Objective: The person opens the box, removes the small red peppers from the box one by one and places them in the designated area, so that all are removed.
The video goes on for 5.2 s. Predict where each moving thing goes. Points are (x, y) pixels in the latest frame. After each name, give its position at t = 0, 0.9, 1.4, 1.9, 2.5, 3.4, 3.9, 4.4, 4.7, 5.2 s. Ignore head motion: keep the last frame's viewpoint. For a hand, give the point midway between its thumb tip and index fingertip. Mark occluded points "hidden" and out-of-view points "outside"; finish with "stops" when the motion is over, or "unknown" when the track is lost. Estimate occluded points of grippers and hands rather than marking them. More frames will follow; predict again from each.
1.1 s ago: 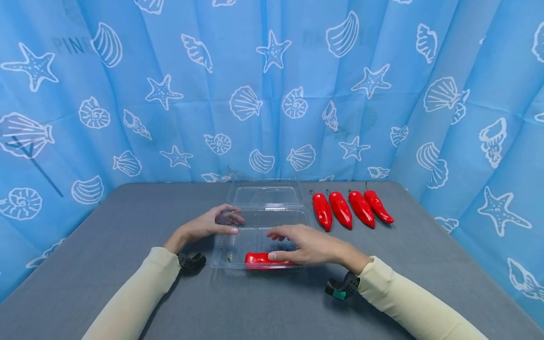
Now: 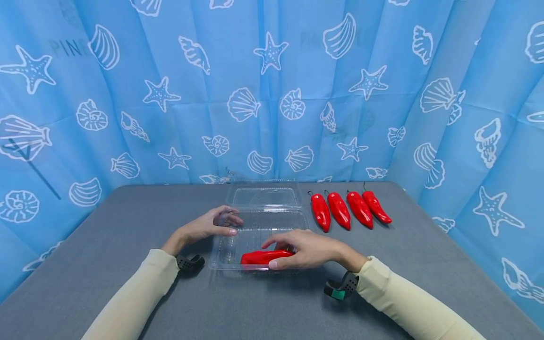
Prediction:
red pepper: (268, 257) (269, 253) (275, 232) (287, 210) (312, 189) (326, 184) (331, 182) (347, 178) (361, 178) (384, 186)
right hand: (273, 257) (281, 255) (288, 235) (302, 214) (324, 194) (334, 180) (331, 180) (349, 176) (363, 172) (386, 178)

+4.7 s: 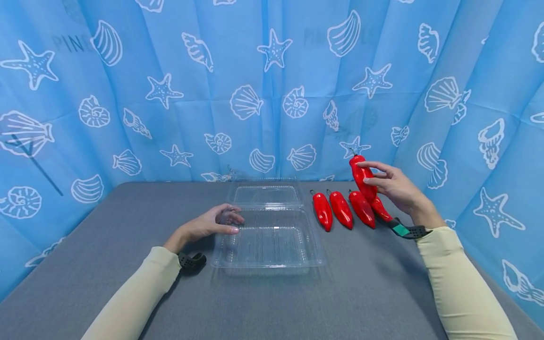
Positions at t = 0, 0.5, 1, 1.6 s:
red pepper: (364, 178) (387, 186) (395, 203) (394, 208)
right hand: (366, 172) (389, 178) (398, 196) (395, 201)

